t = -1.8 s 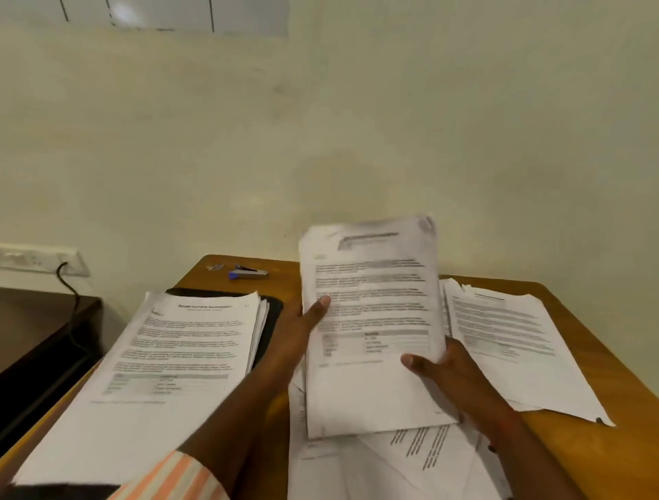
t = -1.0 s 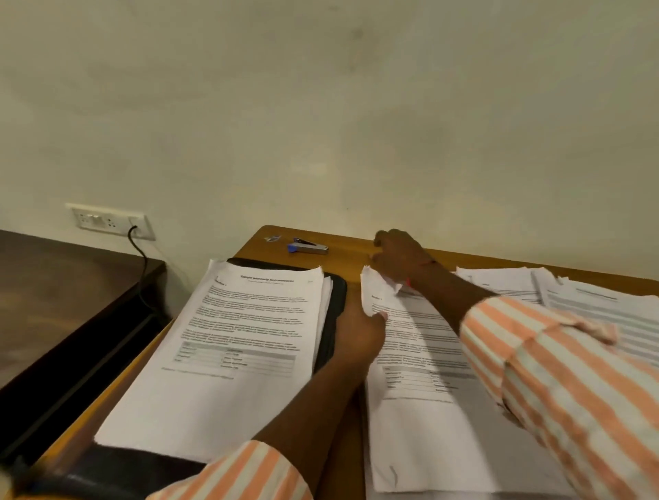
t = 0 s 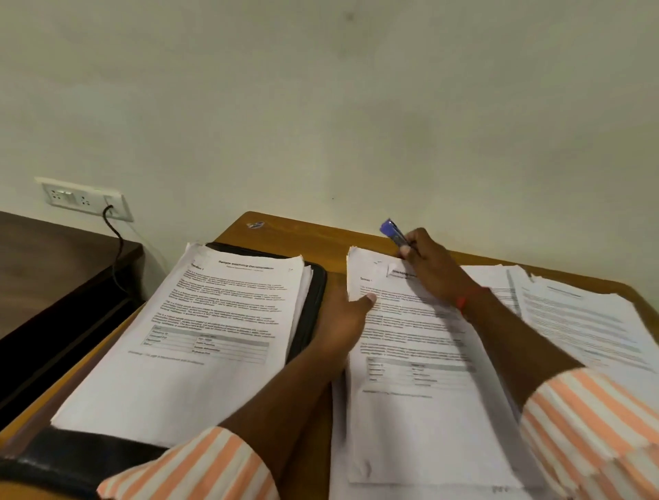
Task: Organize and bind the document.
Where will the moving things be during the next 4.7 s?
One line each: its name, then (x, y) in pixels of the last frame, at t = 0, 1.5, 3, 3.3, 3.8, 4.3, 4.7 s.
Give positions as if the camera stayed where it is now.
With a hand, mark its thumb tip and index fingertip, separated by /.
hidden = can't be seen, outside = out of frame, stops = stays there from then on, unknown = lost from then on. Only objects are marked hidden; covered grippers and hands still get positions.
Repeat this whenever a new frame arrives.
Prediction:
small blue and silver stapler: (396, 236) (405, 279) (411, 280) (411, 277) (366, 257) (295, 231) (291, 233)
thin set of printed pages: (422, 366) (421, 391) (413, 398) (412, 396) (406, 384) (386, 383) (410, 387)
left hand: (374, 295)/(371, 282) (379, 284)/(379, 294) (382, 287)/(380, 291) (382, 284)/(375, 284) (363, 293)/(360, 274) (358, 289)/(362, 294) (353, 283)/(345, 269)
right hand: (403, 246)/(406, 251) (383, 289)/(382, 265) (390, 284)/(388, 272) (388, 288)/(385, 264) (370, 261)/(365, 256) (309, 236)/(306, 228) (405, 250)/(412, 265)

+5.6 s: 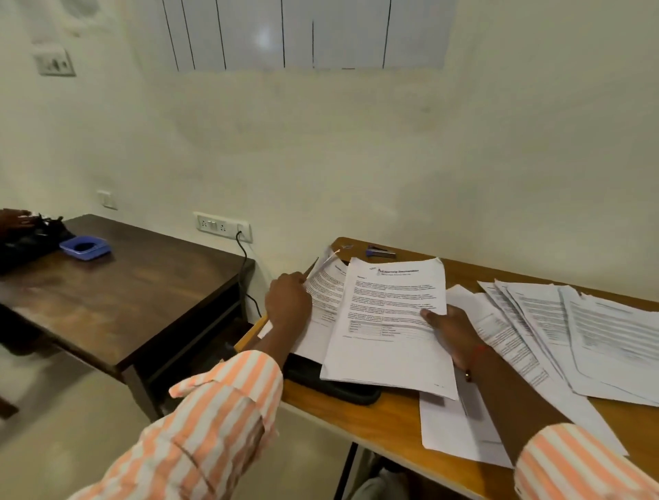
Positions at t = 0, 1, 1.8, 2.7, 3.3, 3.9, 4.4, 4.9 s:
thin set of printed pages: (391, 325) (400, 333) (402, 337) (403, 337) (404, 338) (404, 336) (397, 334) (359, 330)
thick stack of printed papers: (321, 304) (330, 313) (344, 309) (340, 318) (344, 318) (341, 318) (336, 324) (352, 334)
left hand: (297, 290)/(305, 286) (327, 303)/(315, 300) (338, 312)/(334, 297) (340, 315)/(333, 295) (345, 311)/(345, 290) (334, 308)/(330, 294) (318, 296)/(319, 298) (325, 302)/(318, 305)
right hand: (421, 312)/(419, 306) (433, 317)/(431, 310) (433, 323)/(432, 316) (437, 325)/(436, 318) (438, 325)/(437, 319) (437, 325)/(436, 318) (432, 324)/(443, 313) (385, 323)/(406, 319)

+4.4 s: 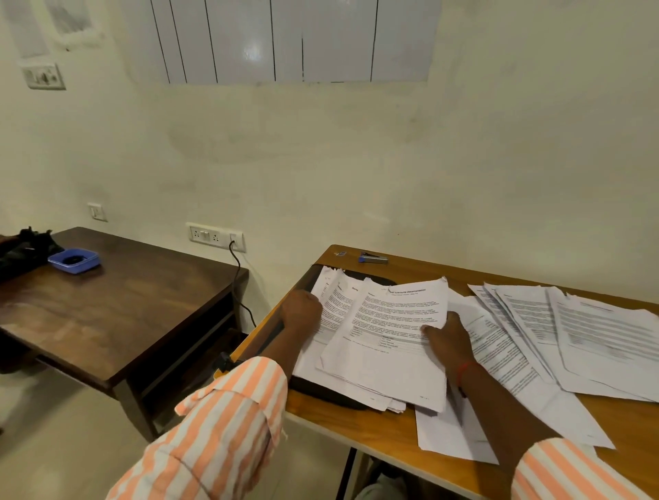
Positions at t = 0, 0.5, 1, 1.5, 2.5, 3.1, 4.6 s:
thin set of printed pages: (391, 338) (354, 336) (354, 324) (356, 272) (332, 314) stops
thick stack of printed papers: (332, 330) (347, 340) (350, 326) (356, 268) (329, 323) (315, 321) (315, 321)
health report pages: (608, 342) (608, 342) (608, 342) (608, 342) (608, 342) (608, 342) (464, 359)
printed sheet with table: hidden hidden hidden hidden (541, 326) (537, 303) (542, 325)
printed text sheet: (499, 356) (499, 356) (499, 356) (499, 356) (499, 356) (517, 348) (567, 340)
left hand: (312, 303)/(314, 305) (320, 309)/(313, 312) (319, 300)/(321, 289) (315, 236)/(312, 233) (322, 304)/(309, 285) (511, 334)/(498, 324) (427, 315)/(427, 320)
right hand: (425, 328)/(436, 317) (379, 328)/(400, 323) (391, 311)/(402, 309) (390, 251)/(400, 241) (430, 318)/(424, 311) (518, 325)/(533, 336) (568, 347)/(612, 352)

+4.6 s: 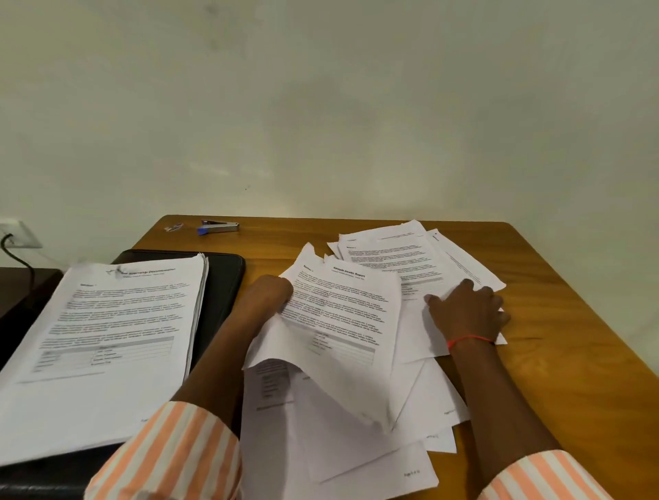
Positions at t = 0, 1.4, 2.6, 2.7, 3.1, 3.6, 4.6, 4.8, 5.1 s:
health report pages: (335, 330) (332, 296) (333, 282) (332, 280) (330, 267) (335, 227) (256, 220) (252, 227) (249, 223)
printed sheet with table: (402, 278) (410, 270) (414, 243) (414, 244) (343, 271) hidden hidden hidden hidden
printed sheet with table: hidden hidden hidden hidden (417, 267) (417, 267) (391, 284) stops
left hand: (281, 293)/(285, 298) (292, 268)/(295, 269) (284, 268)/(290, 264) (283, 267)/(290, 263) (278, 262)/(280, 256) (280, 230)/(277, 215) (262, 258)/(255, 251) (259, 262)/(257, 259) (261, 261)/(259, 257)
right hand: (430, 294)/(468, 288) (436, 276)/(454, 274) (466, 274)/(467, 271) (466, 274)/(467, 272) (388, 284)/(389, 278) (391, 267)/(396, 251) (426, 295)/(466, 287) stops

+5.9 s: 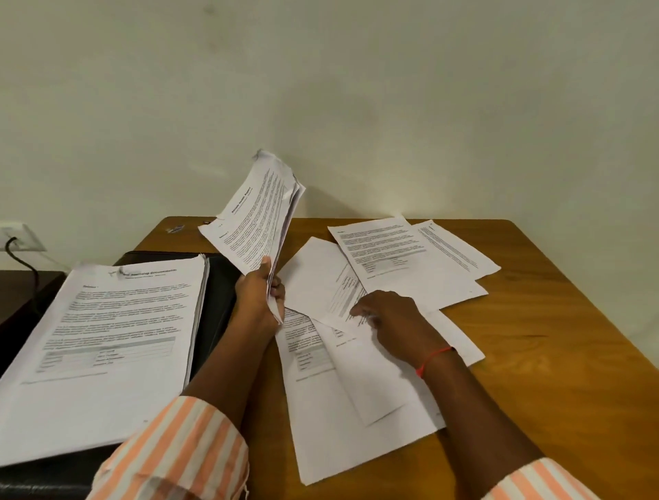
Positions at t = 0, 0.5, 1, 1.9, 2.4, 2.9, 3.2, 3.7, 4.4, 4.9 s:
health report pages: (255, 222) (288, 221) (297, 223) (328, 231) (332, 243) (379, 304) (386, 309) (381, 303) (358, 232) (289, 216)
printed sheet with table: (402, 263) (370, 261) (336, 231) stops
printed text sheet: (456, 250) (456, 250) (445, 258) (508, 210) (411, 307) (444, 340) (446, 220) hidden hidden hidden
printed text sheet: (335, 291) (359, 318) (289, 276) stops
left hand: (266, 263)/(266, 259) (292, 262)/(288, 255) (296, 263)/(291, 257) (308, 259)/(307, 249) (303, 255)/(300, 243) (343, 285)/(344, 271) (354, 298)/(353, 276) (345, 279)/(345, 271) (308, 240)/(287, 230) (273, 246)/(260, 236)
right hand: (375, 323)/(353, 315) (394, 286)/(398, 289) (447, 281)/(480, 282) (519, 264)/(519, 257) (460, 264)/(471, 251) (454, 259)/(461, 251) (477, 255)/(480, 253) (459, 252)/(448, 253) (389, 263)/(416, 233) (387, 286)/(415, 308)

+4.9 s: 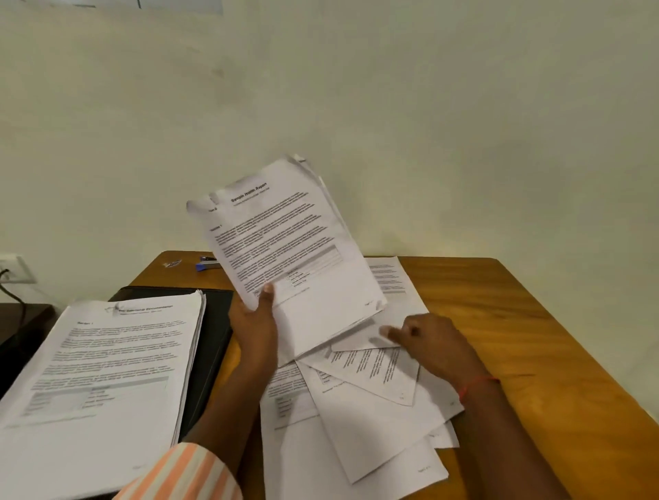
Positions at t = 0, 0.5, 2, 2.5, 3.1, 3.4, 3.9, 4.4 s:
health report pages: (286, 256) (268, 254) (279, 256) (279, 257) (281, 256) (282, 258) (269, 262) (248, 265)
printed sheet with table: (389, 299) (382, 287) (372, 314) stops
printed text sheet: (366, 366) (397, 308) hidden hidden hidden hidden hidden (304, 293)
white printed sheet: (376, 423) (382, 342) (401, 309) (401, 309) (396, 362) (394, 367) (390, 365) (396, 364)
printed sheet with table: (304, 443) (367, 393) (436, 332) (434, 330) (336, 422) stops
left hand: (270, 284)/(257, 275) (261, 288)/(245, 277) (267, 288)/(255, 277) (268, 288)/(254, 277) (270, 288)/(255, 277) (271, 288)/(255, 279) (264, 293)/(255, 288) (259, 295)/(259, 296)
right hand: (380, 325)/(408, 347) (373, 367)/(394, 321) (404, 340)/(440, 327) (401, 340)/(443, 325) (402, 331)/(415, 344) (393, 330)/(408, 330) (374, 345)/(410, 335) (396, 341)/(417, 352)

